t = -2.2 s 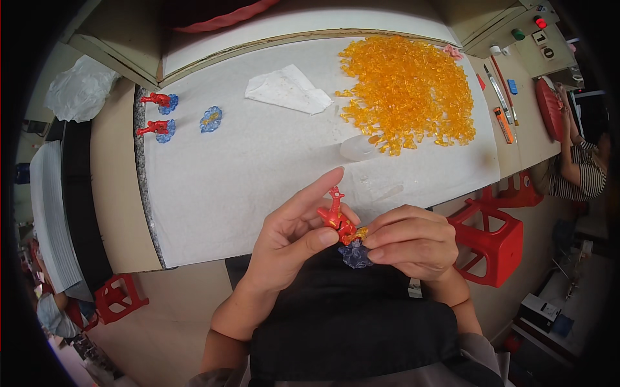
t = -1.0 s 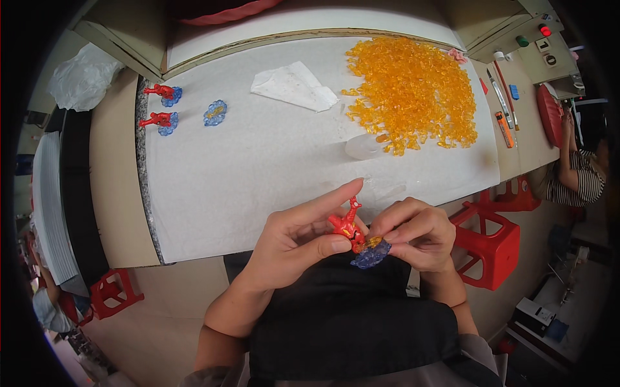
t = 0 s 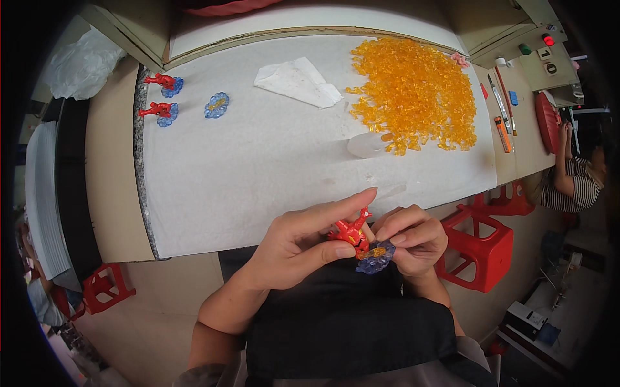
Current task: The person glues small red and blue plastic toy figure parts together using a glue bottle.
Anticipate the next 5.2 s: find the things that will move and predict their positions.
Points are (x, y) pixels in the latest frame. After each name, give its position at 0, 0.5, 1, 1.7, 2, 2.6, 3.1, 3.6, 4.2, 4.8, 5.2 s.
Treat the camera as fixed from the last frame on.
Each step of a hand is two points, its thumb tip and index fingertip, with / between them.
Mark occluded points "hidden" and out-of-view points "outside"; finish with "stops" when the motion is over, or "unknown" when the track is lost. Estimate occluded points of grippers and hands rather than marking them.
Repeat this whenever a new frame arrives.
red toy figure on blue base: (359, 242) (362, 241) (363, 234) (360, 235) (360, 238) (355, 228) (355, 227) (357, 240) (357, 251) stops
left hand: (352, 254)/(365, 192) (357, 255)/(370, 191) (353, 245)/(363, 223) (359, 268)/(366, 230) (363, 280)/(369, 239) (350, 246)/(368, 210) (351, 245)/(366, 207) (358, 270)/(364, 225) (361, 267)/(370, 249) (361, 284)/(374, 250) (358, 290)/(370, 254)
right hand: (378, 255)/(390, 242) (377, 251)/(388, 243) (374, 242)/(387, 230) (371, 245)/(378, 236) (368, 251)/(374, 245) (366, 244)/(366, 226) (370, 245)/(369, 229) (369, 261)/(380, 245) (365, 274)/(373, 263) (374, 282)/(381, 264) (365, 285)/(371, 277)

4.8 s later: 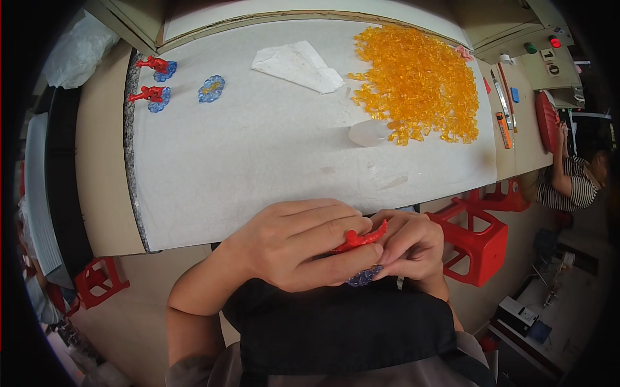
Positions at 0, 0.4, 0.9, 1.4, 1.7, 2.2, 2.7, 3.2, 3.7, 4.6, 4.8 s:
red toy figure on blue base: (360, 245) (358, 248) (363, 251) (368, 247) (364, 236) (364, 222) (368, 214) (364, 211) (362, 233) (368, 237) (374, 231)
left hand: (364, 280)/(378, 245) (360, 286)/(373, 249) (357, 268)/(377, 252) (351, 254)/(360, 252) (346, 254)/(357, 254) (350, 239)/(360, 230) (354, 251)/(372, 212) (361, 258)/(376, 214) (352, 261)/(359, 247) (351, 247)/(357, 255) (340, 235)/(352, 255)
right hand: (376, 277)/(384, 259) (367, 280)/(374, 272) (366, 272)/(370, 259) (364, 262)/(375, 257) (361, 251)/(371, 249) (362, 245)/(370, 234) (363, 246)/(373, 229) (362, 246)/(371, 226) (361, 255)/(369, 240) (363, 260)/(371, 247) (358, 249)/(373, 236)

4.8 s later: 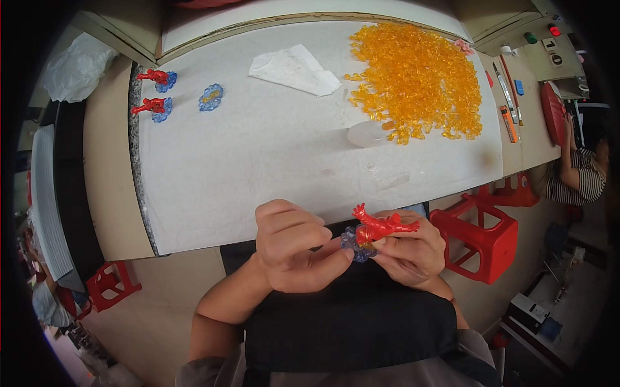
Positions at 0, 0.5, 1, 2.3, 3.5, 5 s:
red toy figure on blue base: (373, 233) (372, 215) (355, 205) (324, 202) (302, 214) (326, 199)
translucent glue bottle with orange nozzle: (367, 134) (367, 134) (367, 134) (367, 134) (367, 224) (371, 261)
left hand: (339, 237)/(350, 258) (333, 232)/(347, 240) (337, 226)/(353, 221) (322, 218)/(332, 211) (315, 224)/(310, 224) (315, 227)/(327, 211)
right hand: (359, 250)/(372, 238) (362, 235)/(373, 223) (360, 233)/(366, 221) (369, 158)/(396, 112) (321, 245)/(330, 212) (330, 233)/(343, 221)

